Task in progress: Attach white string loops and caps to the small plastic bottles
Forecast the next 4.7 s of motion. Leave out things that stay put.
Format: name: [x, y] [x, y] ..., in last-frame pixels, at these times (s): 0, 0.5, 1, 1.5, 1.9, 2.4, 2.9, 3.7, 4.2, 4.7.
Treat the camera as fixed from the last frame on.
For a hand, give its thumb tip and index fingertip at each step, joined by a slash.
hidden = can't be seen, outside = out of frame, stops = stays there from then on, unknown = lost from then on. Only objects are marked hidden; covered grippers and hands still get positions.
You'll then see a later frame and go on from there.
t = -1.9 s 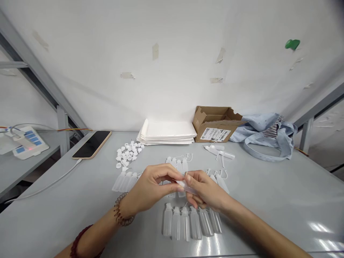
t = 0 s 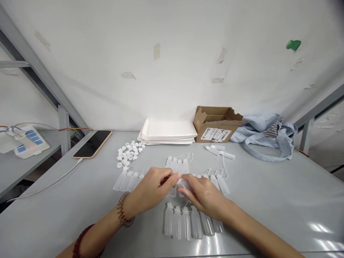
small clear plastic bottle: [185, 185] [190, 189] [214, 150] [215, 148] stops
small clear plastic bottle: [185, 166] [185, 166] [185, 166] [185, 166] [185, 166] [184, 167] [186, 160] [171, 175] [173, 175] [176, 171]
white bottle cap: [179, 180] [179, 181] [207, 147] hidden hidden hidden hidden hidden hidden hidden
white bottle cap: hidden hidden hidden hidden [142, 156] [137, 160] [147, 160] [169, 159] [170, 161] [171, 164]
left hand: [180, 174]/[168, 191] [182, 182]/[183, 187] [131, 161]/[129, 165] [129, 162]/[129, 164] [138, 161]/[141, 160] [134, 163]/[139, 162] unknown
right hand: [179, 188]/[181, 189] [185, 177]/[191, 197] [213, 145]/[212, 149] [215, 146]/[217, 142] [185, 165]/[184, 157] [183, 174]/[181, 160] [188, 167]/[184, 151] [179, 184]/[172, 165] [182, 184]/[172, 167] [186, 173]/[173, 164]

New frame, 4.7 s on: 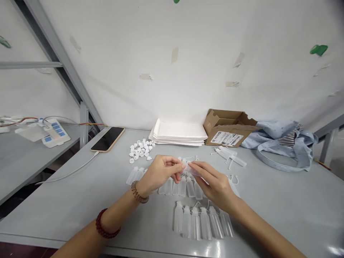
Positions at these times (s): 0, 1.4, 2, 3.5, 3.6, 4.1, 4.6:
small clear plastic bottle: [192, 171] [193, 177] [193, 177] [224, 154] [224, 155] [223, 158] [223, 158]
white bottle cap: [184, 164] [187, 173] [187, 174] hidden hidden [221, 151] [221, 151]
left hand: [187, 164]/[184, 170] [190, 171]/[184, 182] [190, 171]/[182, 183] [151, 157]/[152, 157] [152, 158]/[152, 157] stops
right hand: [198, 174]/[187, 164] [190, 181]/[190, 176] [190, 180]/[190, 177] [220, 152]/[225, 155] [211, 156]/[213, 156] [190, 173]/[186, 163] [191, 173]/[187, 162]

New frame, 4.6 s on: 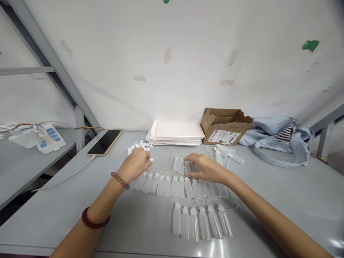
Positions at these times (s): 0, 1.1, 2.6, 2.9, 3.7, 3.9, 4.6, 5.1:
small clear plastic bottle: [187, 168] [181, 175] [186, 178] [186, 178] [184, 183] [185, 172] stops
white bottle cap: [152, 160] [177, 157] [180, 164] [179, 165] [177, 170] [179, 165] [179, 169] [179, 170]
left hand: [151, 160]/[150, 161] [178, 157]/[182, 164] [181, 166]/[182, 167] [180, 164]/[182, 170] [181, 173]/[184, 154] [181, 164]/[178, 166] [181, 165]/[174, 179] [181, 166]/[174, 181]
right hand: [189, 174]/[184, 162] [187, 182]/[181, 166] [188, 180]/[191, 182] [191, 177]/[194, 178] [188, 182]/[194, 180] [188, 179]/[192, 181] [191, 180]/[188, 184] [193, 179]/[191, 185]

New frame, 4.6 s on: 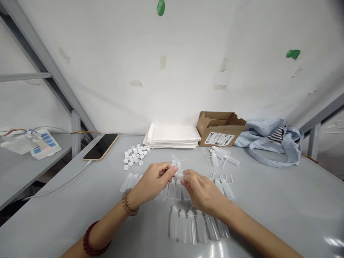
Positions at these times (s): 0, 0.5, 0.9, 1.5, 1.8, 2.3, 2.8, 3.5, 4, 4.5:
small clear plastic bottle: [181, 177] [182, 177] [188, 180] [199, 159] [206, 152] [214, 153] hidden hidden hidden hidden
white bottle cap: [175, 172] [176, 173] [179, 177] [190, 154] [198, 150] hidden hidden hidden hidden hidden
left hand: [177, 168]/[171, 182] [178, 169]/[171, 183] [181, 173]/[175, 188] [159, 161]/[161, 159] [141, 158]/[139, 162] [144, 163]/[143, 165] [144, 165]/[145, 165] [144, 166]/[145, 168] [144, 165]/[145, 168] [165, 154]/[166, 150]
right hand: [187, 183]/[185, 186] [189, 181]/[187, 187] [187, 174]/[196, 176] [196, 161]/[202, 164] [207, 155]/[207, 156] [211, 154]/[212, 156] [178, 173]/[177, 161] [176, 176]/[175, 165] [177, 172]/[177, 159] [178, 179]/[176, 160]

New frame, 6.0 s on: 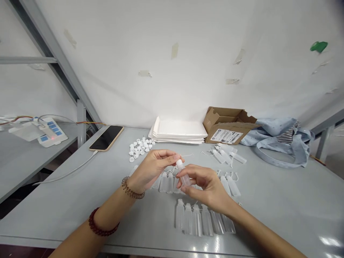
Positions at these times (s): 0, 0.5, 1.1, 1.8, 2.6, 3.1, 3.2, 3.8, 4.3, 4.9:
small clear plastic bottle: [184, 177] [187, 172] [188, 172] [191, 174] [194, 173] [212, 149] [218, 154] [219, 150] hidden hidden
white bottle cap: [179, 163] [183, 163] [183, 164] [185, 167] [187, 170] [206, 144] hidden hidden hidden hidden
white bottle cap: hidden hidden hidden hidden hidden hidden hidden hidden [149, 149] [161, 149]
left hand: [181, 156]/[183, 161] [184, 160]/[185, 162] [183, 161]/[186, 160] [186, 164]/[185, 168] [188, 171]/[191, 174] [176, 155]/[179, 151] [168, 149]/[170, 146] [147, 150]/[148, 149] [150, 151]/[149, 151] [161, 151]/[160, 151]
right hand: [182, 187]/[176, 179] [184, 176]/[191, 171] [186, 175]/[195, 175] [188, 174]/[198, 177] [191, 169]/[202, 171] [209, 149]/[216, 153] [219, 145]/[221, 148] [216, 147]/[215, 147] [175, 171]/[174, 155] [183, 164]/[178, 149]

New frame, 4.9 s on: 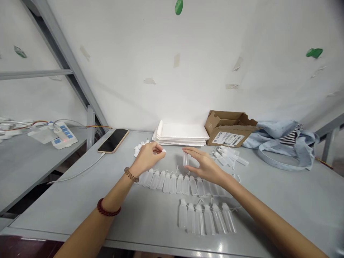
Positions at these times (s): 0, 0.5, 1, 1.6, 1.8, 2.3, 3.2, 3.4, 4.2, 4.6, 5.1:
small clear plastic bottle: [185, 159] [187, 168] [188, 177] [186, 175] [186, 174] [193, 173] [197, 170] [194, 171] [194, 172] [203, 175] [198, 172]
white bottle cap: [164, 151] [178, 155] [181, 166] [180, 168] [179, 167] [183, 168] [185, 166] [185, 168] [185, 170] [188, 173] [185, 169]
left hand: [165, 153]/[163, 153] [180, 156]/[179, 156] [183, 164]/[181, 169] [181, 166]/[179, 169] [180, 166]/[178, 169] [184, 170]/[185, 167] [185, 162]/[182, 162] [186, 164]/[180, 175] [188, 166]/[179, 178] [190, 172]/[186, 180] [188, 168]/[183, 176]
right hand: [185, 165]/[180, 151] [190, 177]/[184, 160] [188, 190]/[184, 172] [191, 185]/[179, 181] [193, 185]/[179, 185] [189, 175]/[192, 175] [189, 175]/[194, 175] [191, 177]/[190, 179] [195, 178]/[191, 183] [193, 172]/[200, 177] [189, 175]/[189, 174]

